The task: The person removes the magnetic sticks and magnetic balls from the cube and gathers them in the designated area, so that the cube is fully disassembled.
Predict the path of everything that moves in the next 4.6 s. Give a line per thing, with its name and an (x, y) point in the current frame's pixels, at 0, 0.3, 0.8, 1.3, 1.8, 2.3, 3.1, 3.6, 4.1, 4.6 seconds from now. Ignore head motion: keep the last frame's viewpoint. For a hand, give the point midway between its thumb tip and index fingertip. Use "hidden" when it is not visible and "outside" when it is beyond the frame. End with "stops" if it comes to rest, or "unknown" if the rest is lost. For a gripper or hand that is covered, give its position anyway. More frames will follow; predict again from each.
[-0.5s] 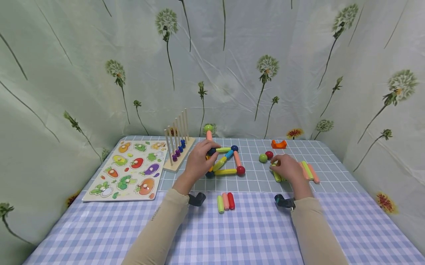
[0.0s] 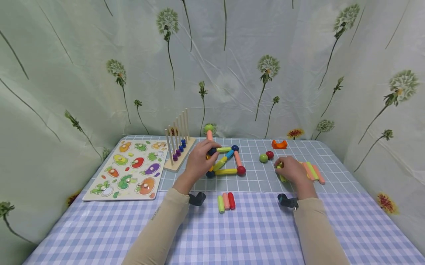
short light green magnetic stick: (218, 165) (218, 165) (218, 165) (218, 170) (220, 178) (235, 183) (235, 197) stops
dark blue magnetic ball: (212, 152) (212, 152) (211, 151) (211, 151) (211, 151) (212, 151) (211, 150) (216, 150) (233, 151) (233, 151)
long orange-yellow magnetic stick: hidden hidden (210, 165) (210, 165) (210, 165) (210, 165) (210, 165) (215, 162) (231, 163) (231, 164)
long pink magnetic stick: (210, 135) (210, 135) (210, 135) (210, 135) (210, 135) (210, 135) (210, 135) (212, 138) (219, 142) (220, 142)
left hand: (218, 151) (218, 151) (218, 151) (218, 151) (218, 151) (218, 151) (203, 147) (209, 173) (217, 177) (203, 159)
right hand: (274, 169) (264, 160) (226, 161) (218, 170) (218, 180) (233, 181) (235, 185) (238, 174) (241, 168) (230, 172)

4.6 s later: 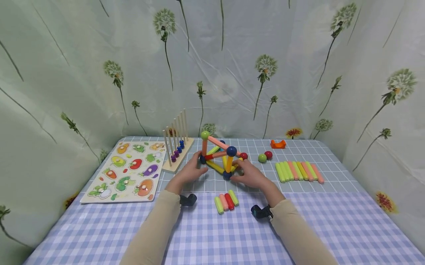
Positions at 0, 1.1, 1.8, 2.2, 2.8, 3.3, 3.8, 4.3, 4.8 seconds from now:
dark blue magnetic ball: (231, 151) (249, 149) (248, 149) (254, 145) (269, 149) (273, 158) (269, 157) hidden hidden
long orange-yellow magnetic stick: (229, 164) (245, 164) stops
long pink magnetic stick: (218, 143) (231, 150) stops
long pink magnetic stick: (220, 155) (234, 159) stops
short red magnetic stick: (209, 157) (219, 169) stops
light green magnetic ball: (205, 135) (212, 150) stops
left hand: (202, 159) (215, 152) stops
right hand: (229, 173) (243, 155) (241, 149) (248, 145) (265, 148) (270, 160) (272, 157) (254, 148) (246, 158)

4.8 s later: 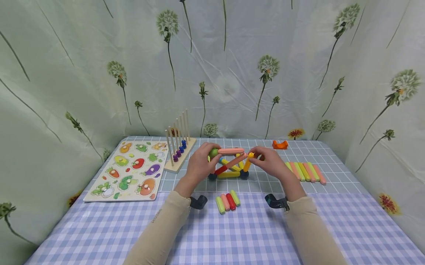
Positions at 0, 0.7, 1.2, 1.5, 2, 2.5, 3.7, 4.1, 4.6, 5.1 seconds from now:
long orange-yellow magnetic stick: (248, 162) (257, 166) (264, 170) (275, 172) (280, 177) stops
long pink magnetic stick: (231, 151) (231, 151) (231, 151) (231, 151) (231, 151) (231, 151) (251, 147) (265, 148) (274, 170) (274, 173)
right hand: (248, 158) (260, 164) (265, 165) (270, 166) (267, 157) (243, 149) (256, 143) (268, 139) (269, 158) (269, 165)

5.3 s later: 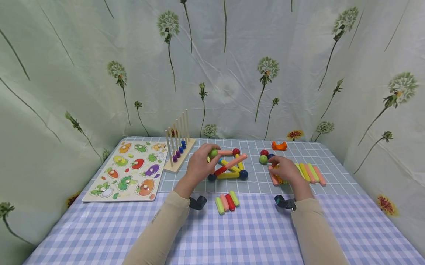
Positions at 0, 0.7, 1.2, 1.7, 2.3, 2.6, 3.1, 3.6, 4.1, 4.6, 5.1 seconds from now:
long pink magnetic stick: (236, 161) (236, 161) (237, 161) (237, 163) (244, 159) (255, 160) (268, 173) (269, 177) (271, 180) (271, 176) (270, 172)
left hand: (219, 153) (216, 157) (213, 174) (214, 176) (214, 175) (214, 175) (213, 176) (213, 176) (213, 176) (217, 177) (220, 177)
right hand: (268, 167) (256, 158) (241, 159) (242, 163) (249, 158) (256, 153) (262, 163) (261, 168) (263, 174) (242, 166) (228, 174)

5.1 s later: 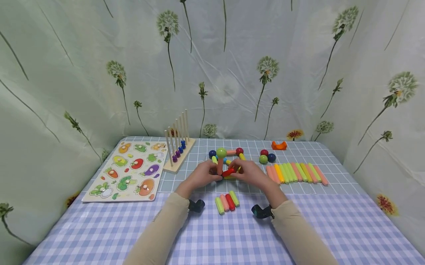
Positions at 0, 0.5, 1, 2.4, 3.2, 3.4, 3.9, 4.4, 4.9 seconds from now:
short red magnetic stick: (228, 172) (229, 173) (242, 179) (235, 200) stops
light green magnetic ball: (221, 153) (220, 153) (220, 153) (220, 153) (226, 155) (229, 156) (229, 156) (229, 157) (230, 153)
left hand: (220, 177) (220, 178) (220, 177) (220, 177) (224, 179) (225, 179) (211, 162) (209, 163) (208, 165)
right hand: (228, 173) (230, 174) (242, 178) (230, 195) (237, 180) (237, 178) (236, 178) (224, 179) (226, 177)

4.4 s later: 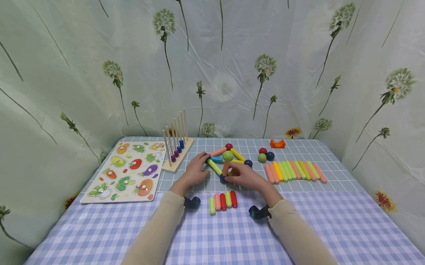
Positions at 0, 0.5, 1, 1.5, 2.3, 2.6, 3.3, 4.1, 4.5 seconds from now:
light green magnetic ball: (228, 156) (228, 152) (232, 150) (239, 147) (242, 148) stops
left hand: (208, 163) (206, 164) (204, 170) (208, 174) stops
right hand: (222, 178) (224, 176) (229, 176) (235, 170) (238, 171) (238, 171) (239, 164) (238, 150) (238, 149)

